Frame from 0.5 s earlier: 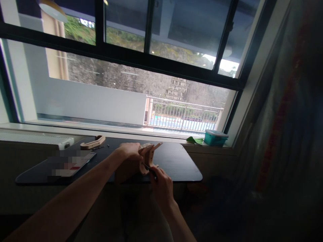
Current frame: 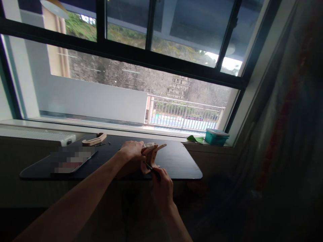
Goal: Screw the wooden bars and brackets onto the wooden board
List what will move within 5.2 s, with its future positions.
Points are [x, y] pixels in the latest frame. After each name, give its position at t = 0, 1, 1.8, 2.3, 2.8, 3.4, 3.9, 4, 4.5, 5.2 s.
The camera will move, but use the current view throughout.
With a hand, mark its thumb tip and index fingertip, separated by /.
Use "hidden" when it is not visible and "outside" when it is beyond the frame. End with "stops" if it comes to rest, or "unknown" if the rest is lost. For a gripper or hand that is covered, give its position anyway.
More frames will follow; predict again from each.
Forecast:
wooden board with curved brackets: [141, 160] [133, 147] stops
black-handled screwdriver: [153, 171] [148, 157] stops
left hand: [145, 158]/[142, 149] [128, 151]/[119, 138] [129, 157]/[127, 154] stops
right hand: [155, 173]/[153, 170] [147, 159]/[146, 156] [153, 160]/[151, 155] [152, 159]/[150, 156] [150, 160]/[151, 156] [150, 158]/[149, 158] [150, 160]/[149, 158] [150, 160]/[149, 158] [151, 161]/[151, 155] [152, 160]/[152, 155]

